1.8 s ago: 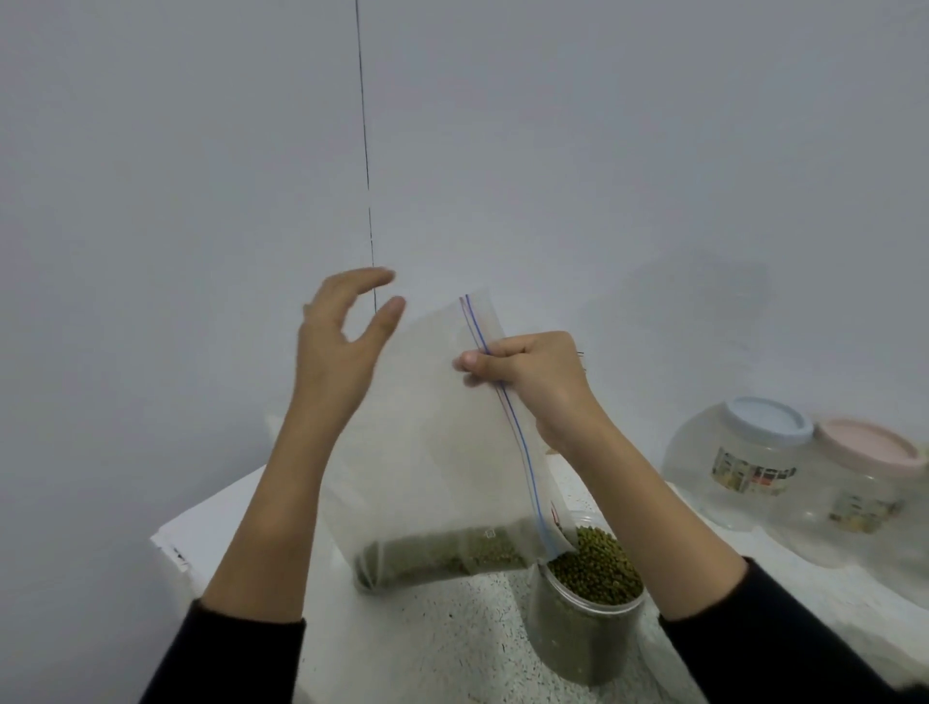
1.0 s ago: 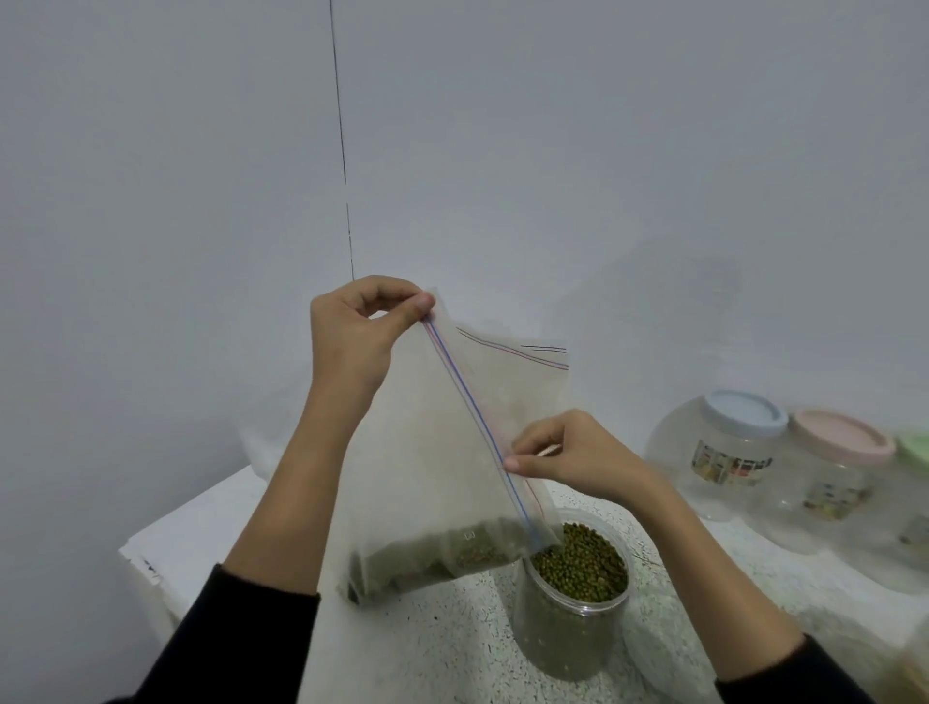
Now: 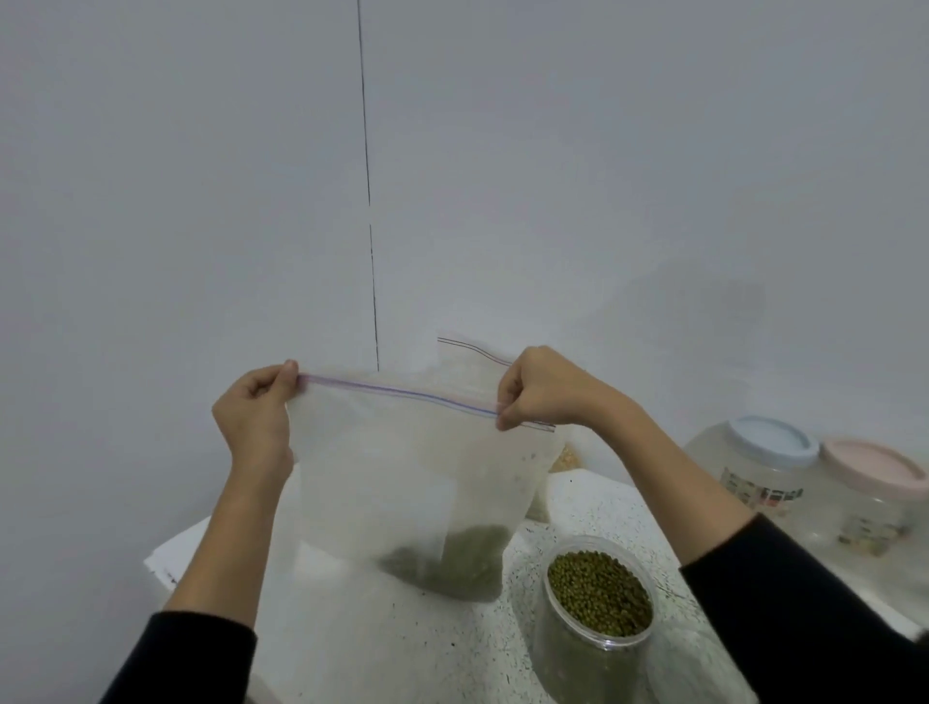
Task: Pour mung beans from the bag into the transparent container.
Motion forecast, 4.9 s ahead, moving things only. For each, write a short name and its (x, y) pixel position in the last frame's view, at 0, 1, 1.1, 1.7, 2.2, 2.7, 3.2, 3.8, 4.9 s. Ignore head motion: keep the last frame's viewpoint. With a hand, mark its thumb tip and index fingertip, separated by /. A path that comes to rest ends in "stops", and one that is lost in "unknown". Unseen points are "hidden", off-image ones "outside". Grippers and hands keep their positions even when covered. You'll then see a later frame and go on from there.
wide transparent container of mung beans: (592, 631) (592, 631) (592, 631) (590, 625) (595, 627) (593, 631) (590, 630) (589, 630) (631, 638)
clear round lid: (685, 671) (685, 671) (685, 671) (685, 671) (711, 560) (598, 584) (594, 581) (595, 586) (637, 594)
left hand: (292, 365)/(294, 369) (445, 414)/(434, 414) (445, 416)/(439, 409) (613, 640)/(574, 513) (624, 682)/(568, 532) (625, 679)/(566, 537) (626, 675)/(568, 536) (626, 685)/(565, 540) (678, 695)/(628, 557)
right hand: (503, 425)/(511, 423) (480, 352)/(470, 414) (496, 349)/(472, 404) (647, 655)/(663, 561) (670, 528)/(728, 522) (617, 599)/(600, 551) (595, 616)/(625, 550) (570, 664)/(650, 566) (608, 646)/(627, 515)

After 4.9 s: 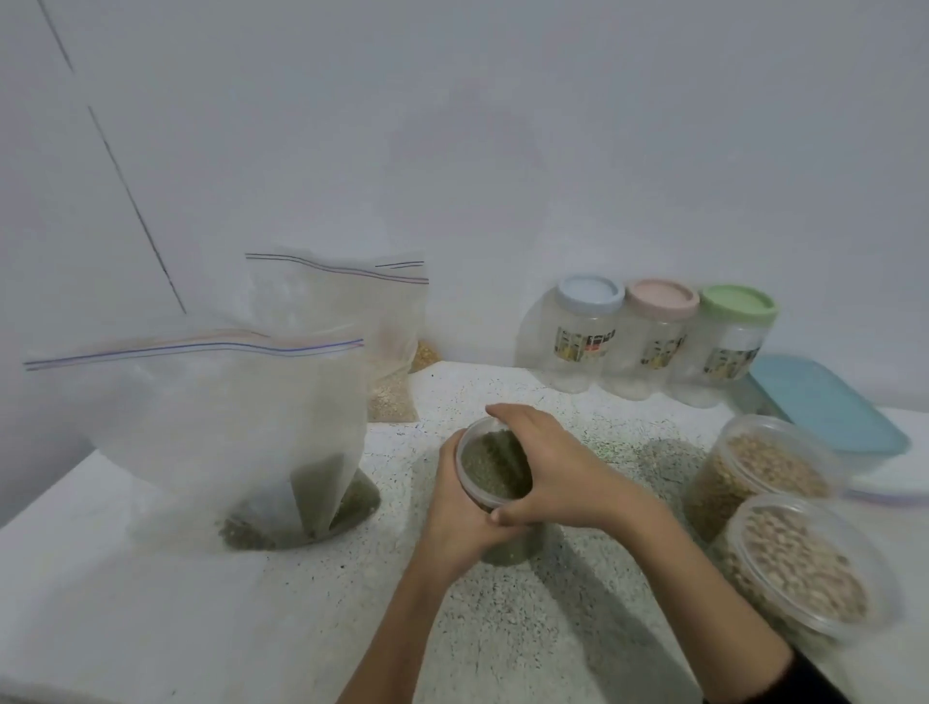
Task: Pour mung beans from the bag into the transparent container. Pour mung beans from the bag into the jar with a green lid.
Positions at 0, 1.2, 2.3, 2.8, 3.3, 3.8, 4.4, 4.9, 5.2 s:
wide transparent container of mung beans: (502, 496) (680, 492) stops
clear round lid: (501, 460) (683, 467) stops
clear labelled jar: (720, 357) (726, 355) (496, 473) (479, 486) (481, 497) (475, 496) (469, 490) (461, 486) (458, 486)
green jar lid: (737, 302) (739, 299) (485, 387) (472, 421) (474, 427) (465, 422) (495, 363) (516, 451) (530, 494)
left hand: (543, 527)/(489, 431) (593, 366)/(580, 374) (532, 445)/(454, 366) (512, 478)/(447, 403) (515, 496)/(448, 404) (501, 493)/(437, 402) (495, 506)/(443, 406) (495, 509)/(433, 412) (494, 520)/(425, 407)
right hand: (483, 514)/(482, 394) (718, 326)/(750, 310) (436, 433)/(493, 334) (429, 467)/(469, 368) (516, 432)/(493, 377) (512, 398)/(474, 381) (514, 399)/(475, 338) (512, 505)/(493, 414) (518, 548)/(493, 450)

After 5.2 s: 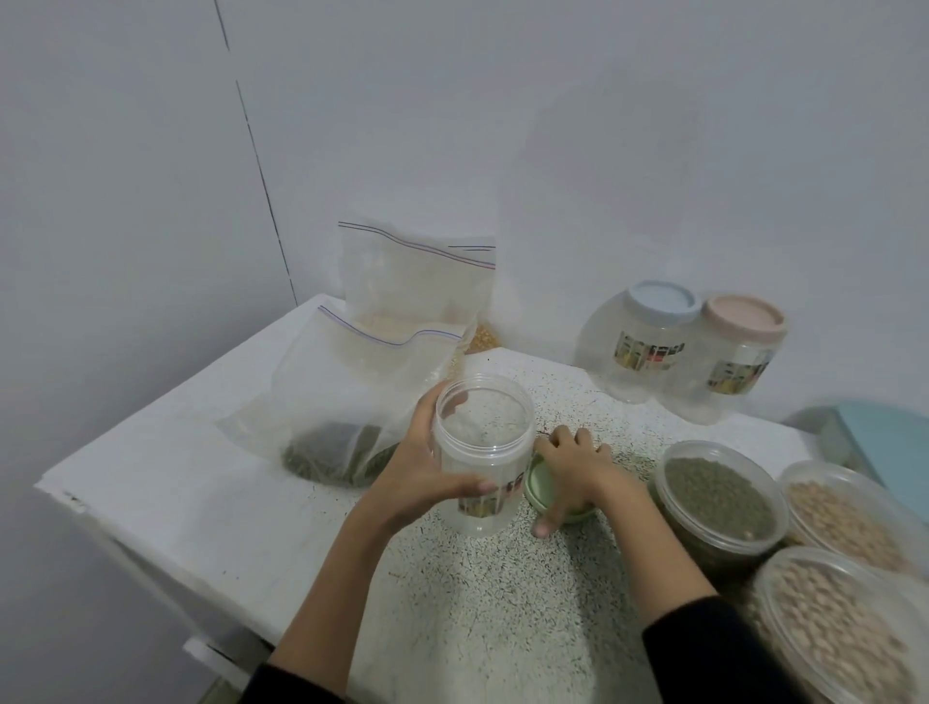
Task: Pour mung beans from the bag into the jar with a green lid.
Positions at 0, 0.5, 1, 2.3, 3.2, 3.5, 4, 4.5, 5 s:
zip bag of mung beans: (348, 399) (350, 397) (350, 390) (310, 207) (315, 169) (315, 180) (333, 232) (337, 200) (342, 183)
left hand: (504, 497)/(465, 382) (316, 309)/(310, 299) (306, 315)/(307, 330) (253, 290)/(229, 292) (223, 222)/(221, 226) (215, 219)/(220, 222) (227, 238)/(228, 243) (208, 199)/(209, 203) (196, 156)/(201, 163)
right hand: (533, 536)/(530, 440) (451, 315)/(471, 310) (444, 338)/(408, 313) outside/(293, 32) outside outside (435, 132)/(434, 102) (490, 56)/(489, 71) (507, 108)/(507, 107)

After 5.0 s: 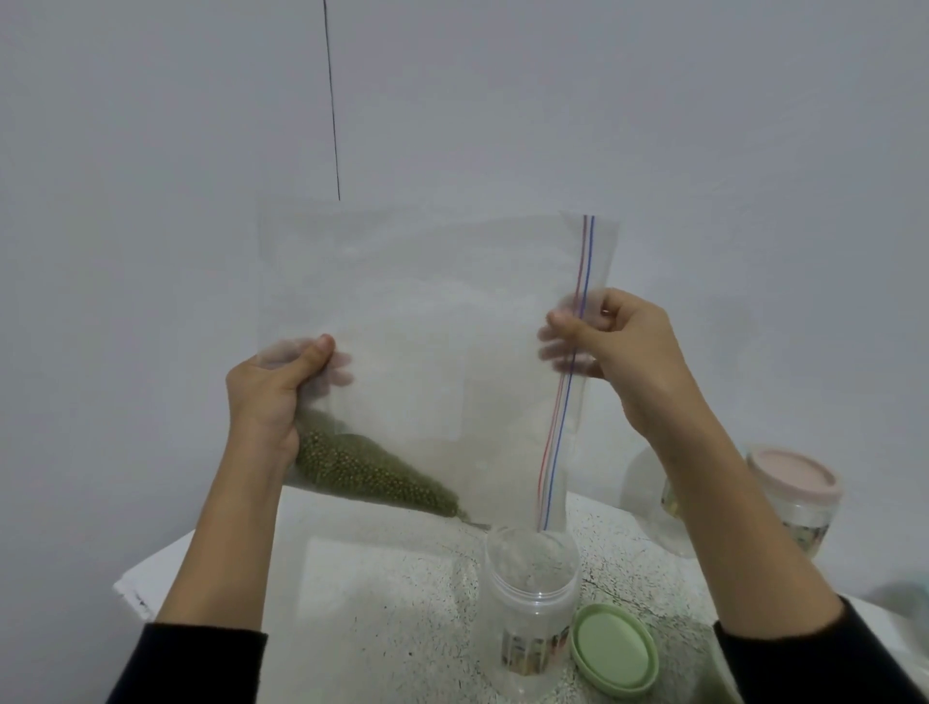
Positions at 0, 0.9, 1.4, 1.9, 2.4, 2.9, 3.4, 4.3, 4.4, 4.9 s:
zip bag of mung beans: (431, 363) (439, 366) (442, 379) (456, 378) (469, 375) (474, 380) (478, 380) stops
left hand: (331, 336)/(335, 344) (338, 334)/(342, 347) (346, 337)/(349, 347) (359, 339)/(358, 354) (374, 335)/(370, 347) (381, 339)/(376, 351) (386, 339)/(381, 352) stops
right hand: (553, 314)/(554, 312) (564, 356)/(563, 363) (563, 373)/(562, 380) (576, 383)/(576, 387) (587, 389)/(587, 393) (588, 400)/(588, 403) stops

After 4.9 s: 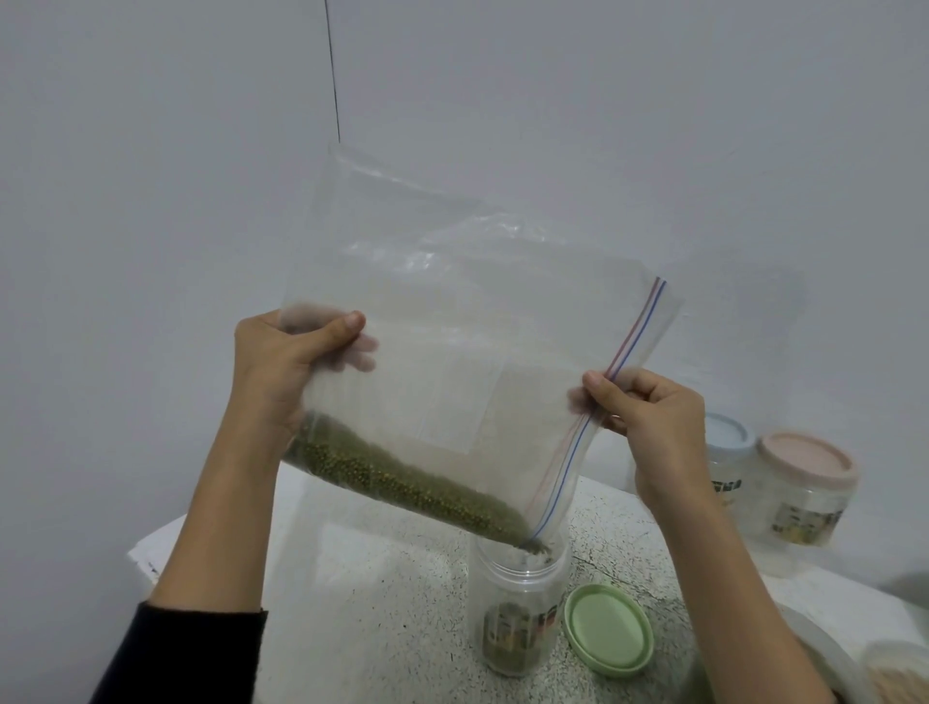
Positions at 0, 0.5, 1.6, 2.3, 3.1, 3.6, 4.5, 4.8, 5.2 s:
left hand: (367, 314)/(365, 322) (364, 317)/(362, 327) (379, 310)/(371, 318) (384, 308)/(374, 317) (379, 295)/(373, 310) (381, 299)/(376, 313) (391, 303)/(383, 313) stops
right hand: (585, 378)/(585, 380) (584, 377)/(583, 380) (592, 380)/(594, 385) (594, 383)/(596, 387) (591, 372)/(590, 379) (591, 377)/(591, 383) (596, 387)/(595, 393) stops

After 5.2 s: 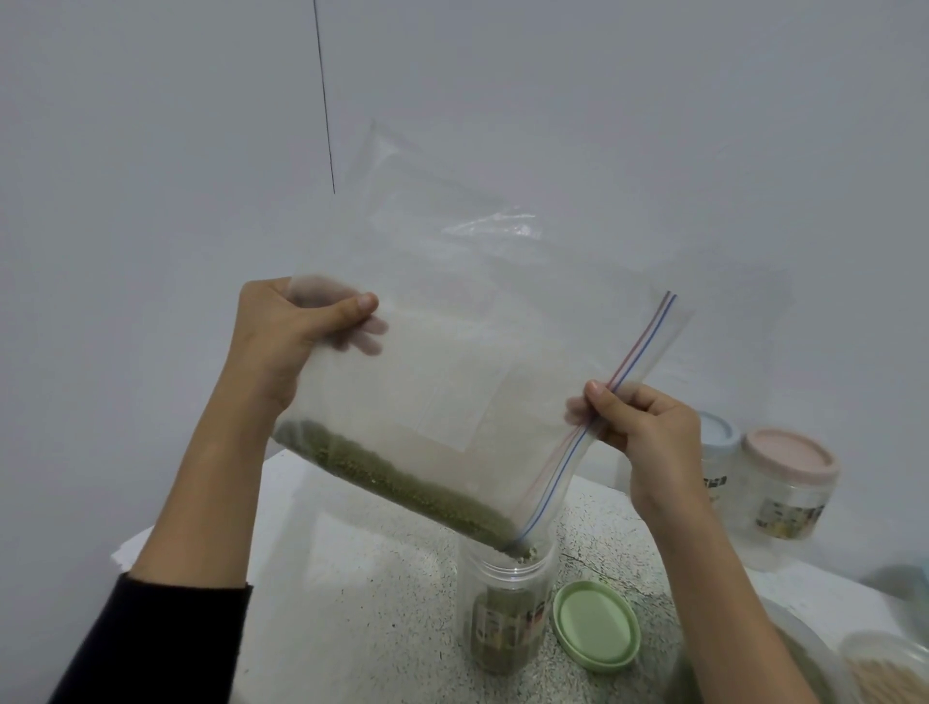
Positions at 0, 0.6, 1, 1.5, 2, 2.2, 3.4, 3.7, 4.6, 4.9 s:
zip bag of mung beans: (467, 351) (466, 353) (469, 353) (469, 356) (470, 356) (471, 356) (471, 361) (471, 363) (464, 383) (465, 390)
left hand: (378, 296)/(371, 305) (382, 295)/(373, 303) (384, 295)/(376, 305) (385, 292)/(379, 306) (384, 293)/(382, 307) (384, 294)/(383, 307) (382, 294)/(382, 315) (382, 296)/(386, 316) (275, 424)/(318, 419) (312, 460)/(349, 435)

